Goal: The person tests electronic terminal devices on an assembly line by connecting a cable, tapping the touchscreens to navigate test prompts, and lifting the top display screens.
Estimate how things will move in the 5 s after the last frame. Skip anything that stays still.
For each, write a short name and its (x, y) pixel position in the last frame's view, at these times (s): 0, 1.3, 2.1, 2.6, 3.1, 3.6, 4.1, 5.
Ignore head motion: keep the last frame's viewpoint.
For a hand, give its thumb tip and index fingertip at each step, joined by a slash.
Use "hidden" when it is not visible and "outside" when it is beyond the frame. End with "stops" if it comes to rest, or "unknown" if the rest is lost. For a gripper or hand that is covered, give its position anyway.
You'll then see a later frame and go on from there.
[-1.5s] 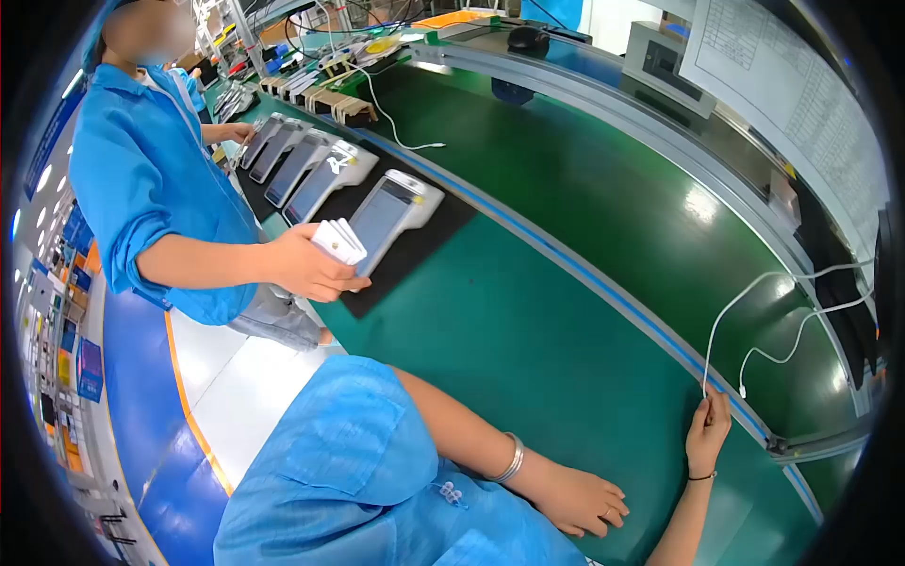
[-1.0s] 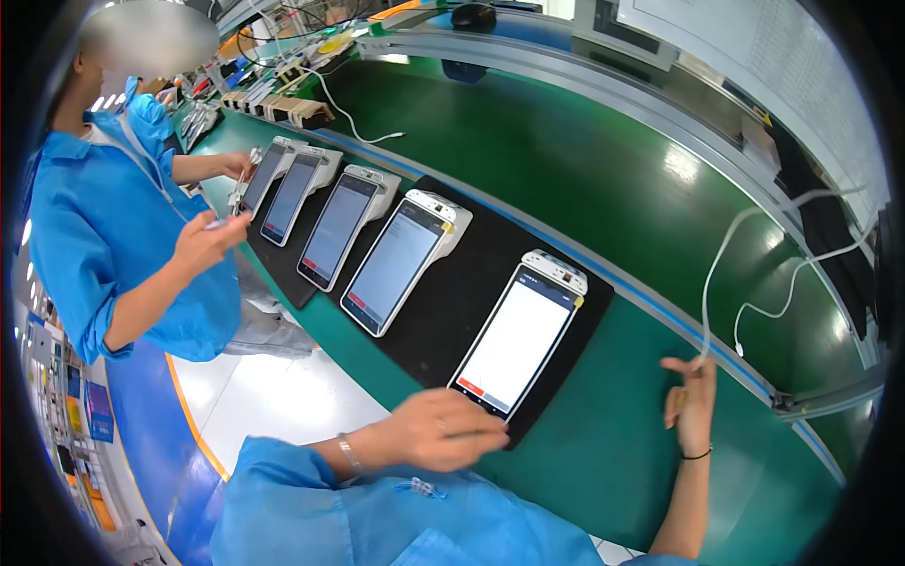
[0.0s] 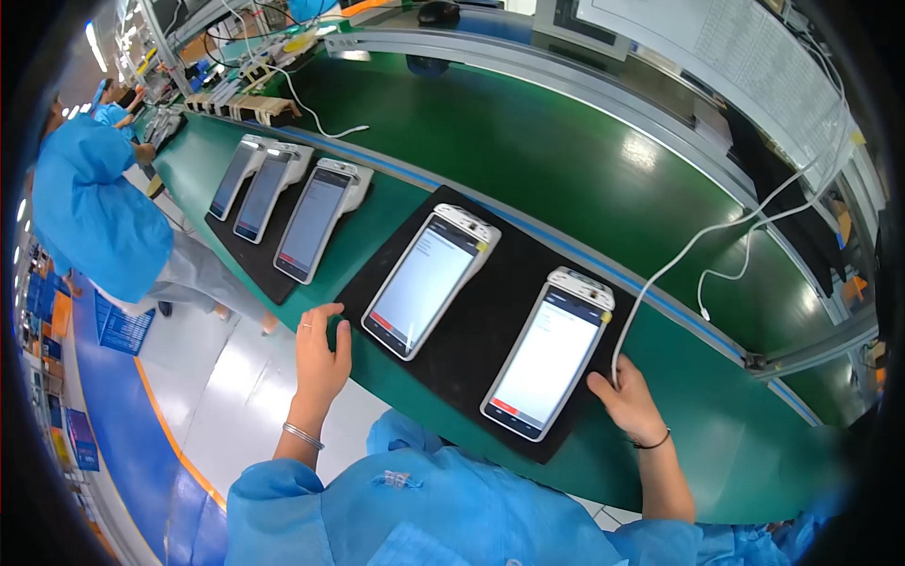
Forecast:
white payment terminal: (549, 354) (671, 401) (671, 401) (656, 396) (640, 394) (632, 393) stops
white payment terminal: (428, 280) (520, 336) stops
white cable with yellow-taped plug: (686, 249) (648, 221) (641, 234) (643, 227) (633, 217) (681, 196) stops
black foam mat: (484, 323) (604, 377) stops
left hand: (343, 324)/(339, 311) (659, 355)/(659, 353) (643, 376)/(635, 366) (659, 368)/(643, 367) (654, 362)/(634, 362) (618, 461)/(645, 452) (616, 474)/(645, 453) (536, 328)/(518, 318)
right hand: (588, 375)/(595, 372) (704, 342)/(704, 324) (702, 338)/(691, 332) (714, 338)/(707, 336) (711, 337)/(706, 335) (708, 336)/(701, 337) (709, 335)/(703, 333) (742, 347)/(736, 339)

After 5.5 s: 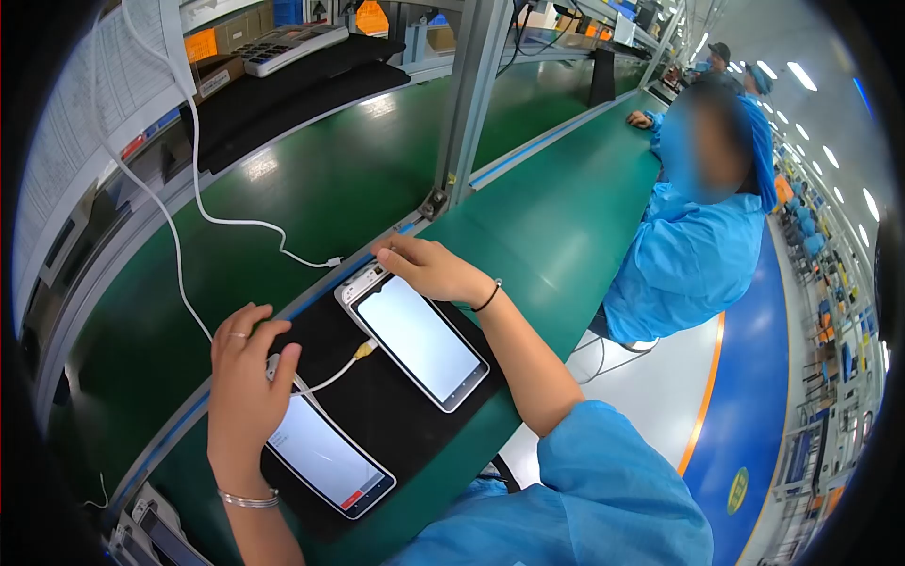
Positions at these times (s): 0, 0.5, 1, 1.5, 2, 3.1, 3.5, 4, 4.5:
white payment terminal: (414, 335) (423, 334) (430, 332) (432, 330) (421, 338) (403, 348) (390, 357) (363, 381) (363, 381)
white cable with yellow-taped plug: (180, 269) (180, 269) (177, 313) (195, 344) (194, 369) (199, 366) (201, 365) (149, 427) (172, 417)
left hand: (290, 352)/(277, 328) (322, 365)/(317, 349) (356, 380)/(338, 373) (358, 379)/(345, 372) (333, 386)/(333, 386) (332, 384)/(332, 383) (338, 378)/(331, 381) (243, 460)/(247, 454) (262, 470)/(264, 464)
right hand: (381, 254)/(379, 254) (382, 258)/(358, 260) (370, 258)/(351, 269) (365, 261)/(349, 271) (352, 270)/(337, 282) (353, 270)/(338, 284) (349, 273)/(337, 281) (344, 278)/(334, 276) (306, 454)/(266, 389)

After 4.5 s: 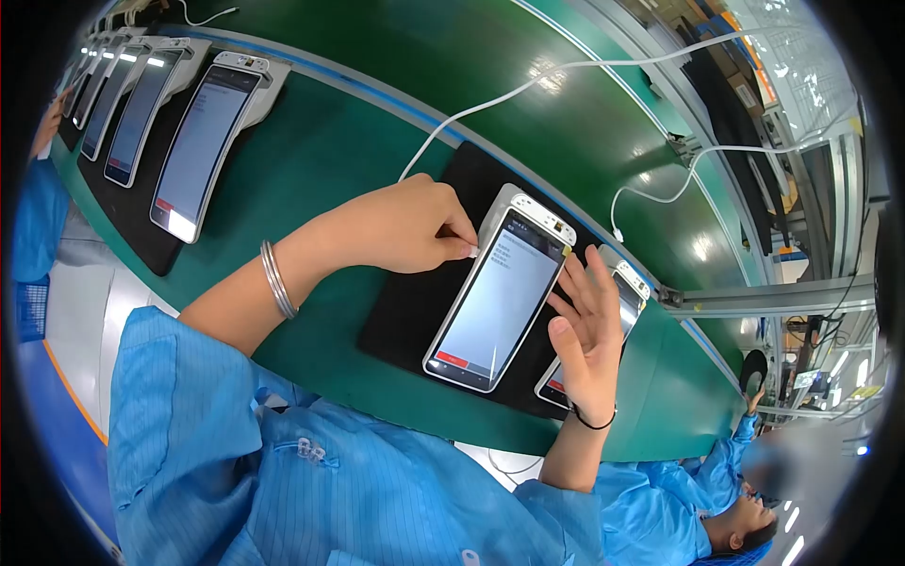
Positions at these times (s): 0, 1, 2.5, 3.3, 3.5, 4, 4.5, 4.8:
white cable with yellow-taped plug: (474, 110) (519, 141) (519, 141) (519, 141) (519, 141) (519, 141) (522, 140) (528, 134)
left hand: (461, 253)/(461, 250) (460, 402)/(540, 387) (485, 251)/(512, 240) (479, 242)/(509, 211) (479, 244)/(508, 215) (478, 241)/(503, 215) (478, 236)/(488, 217) (477, 237)/(486, 221)
right hand: (552, 319)/(590, 250) (663, 290)/(667, 276) (611, 346)/(651, 298) (580, 389)/(636, 347) (586, 388)/(637, 348) (605, 378)/(630, 351) (602, 370)/(629, 343) (596, 346)/(619, 316)

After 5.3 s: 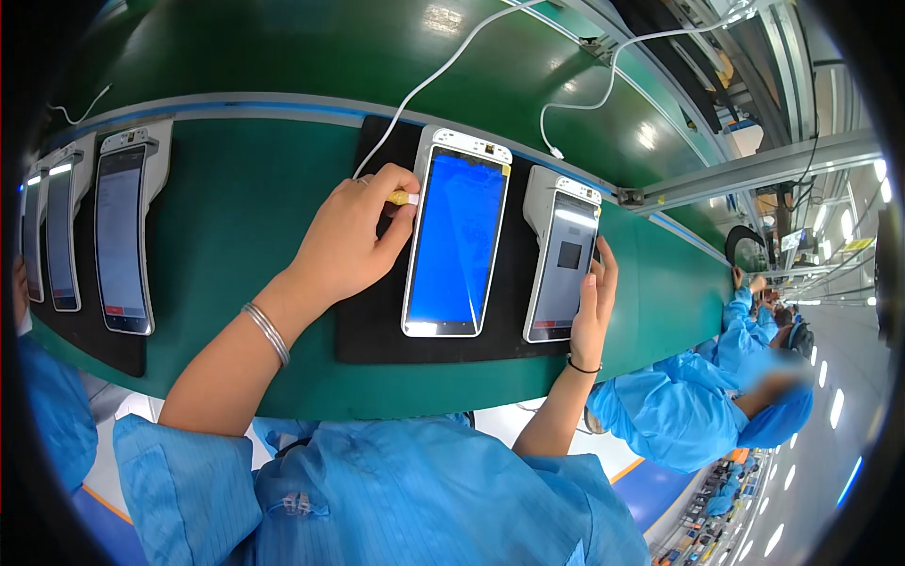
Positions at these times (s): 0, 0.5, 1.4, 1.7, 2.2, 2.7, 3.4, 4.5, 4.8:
white payment terminal: (457, 233) (457, 233) (457, 233) (457, 233) (457, 233) (457, 233) (457, 233) (484, 260) (484, 259)
white cable with yellow-taped plug: (410, 96) (410, 97) (403, 98) (404, 98) (400, 105) (405, 105) (370, 59) (456, 83) (454, 90)
left hand: (407, 213)/(409, 192) (408, 212)/(409, 192) (409, 212)/(406, 196) (405, 211)/(405, 196) (406, 209)/(405, 197) (404, 209)/(404, 194) (397, 212)/(401, 175) (442, 234)/(449, 223) (443, 234)/(448, 223)
right hand: (591, 272)/(598, 239) (590, 270)/(600, 238) (583, 272)/(602, 240) (586, 289)/(615, 260) (466, 310)/(504, 249) (471, 311)/(506, 249) (456, 264)/(490, 198) (499, 304)/(536, 251) (501, 304)/(536, 254)

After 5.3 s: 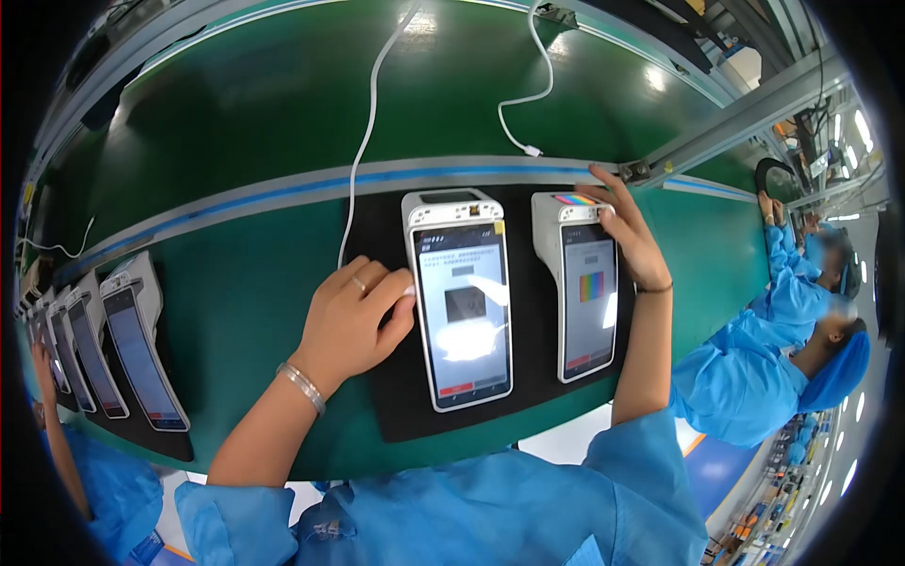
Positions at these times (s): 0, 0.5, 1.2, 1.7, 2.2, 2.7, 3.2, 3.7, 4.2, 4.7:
white payment terminal: (584, 287) (595, 282) (648, 321) (573, 292) stops
white payment terminal: (460, 301) (460, 301) (460, 301) (460, 301) (460, 301) (460, 301) (464, 299) (501, 321) (516, 338) (468, 293)
white cable with yellow-taped plug: (368, 130) (392, 105) (376, 98) (357, 168) (384, 212) (327, 212) stops
left hand: (399, 298)/(404, 285) (398, 304)/(399, 293) (385, 295)/(389, 284) (383, 295)/(381, 288) (388, 274)/(377, 238) (450, 190)/(436, 165) (446, 201)/(426, 163) (487, 349)/(512, 198) (466, 463)/(560, 357) (447, 216)/(446, 170)
right hand: (601, 209)/(594, 171) (612, 245)/(620, 173) (691, 323)/(722, 256) (581, 235)/(589, 181) (598, 358)/(624, 281) (621, 337)/(647, 281) (514, 374)/(564, 316) (480, 409)/(521, 335) (484, 423)/(497, 380) (493, 401)/(524, 320)

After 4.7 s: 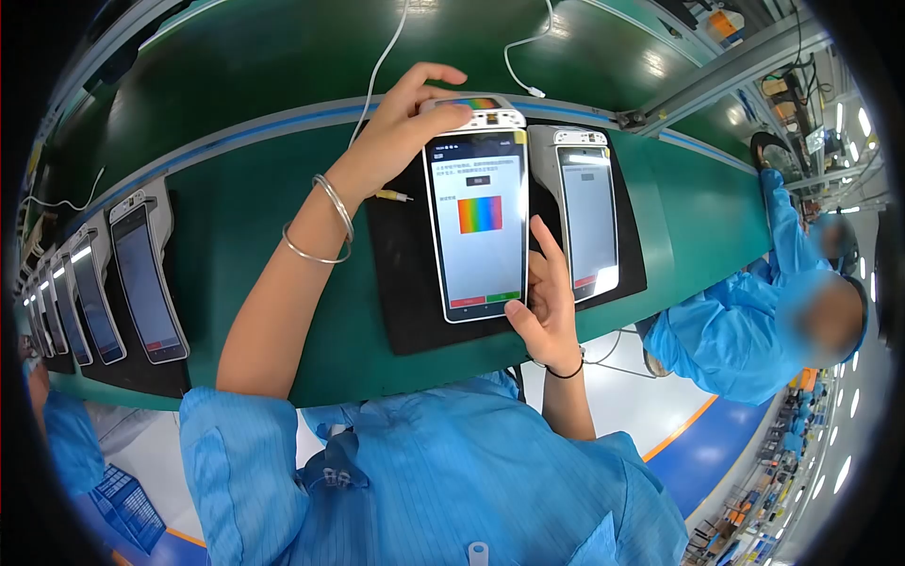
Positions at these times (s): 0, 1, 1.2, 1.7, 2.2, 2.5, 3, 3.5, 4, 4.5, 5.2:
white payment terminal: (479, 212) (467, 229) stops
white cable with yellow-taped plug: (375, 74) (375, 74) (375, 74) (375, 74) (375, 74) (375, 74) (375, 74) (375, 74) (303, 106) (253, 118) (246, 132)
left hand: (467, 111)/(464, 84) (459, 122)/(446, 109) (460, 121)/(448, 108) (462, 121)/(450, 108) (459, 119)/(456, 109) (460, 120)/(451, 107) (431, 125)/(422, 112) (372, 132)/(366, 110) (359, 236)/(355, 224) (338, 232)/(341, 225) (327, 251)/(324, 226)
right hand: (509, 301)/(537, 219) (616, 264)/(635, 233) (612, 265)/(632, 231) (613, 271)/(633, 233) (513, 292)/(569, 238) (509, 287)/(558, 236) (489, 310)/(544, 258) (491, 310)/(546, 259) (555, 306)/(611, 265) (607, 288)/(631, 240) (500, 310)/(544, 247)

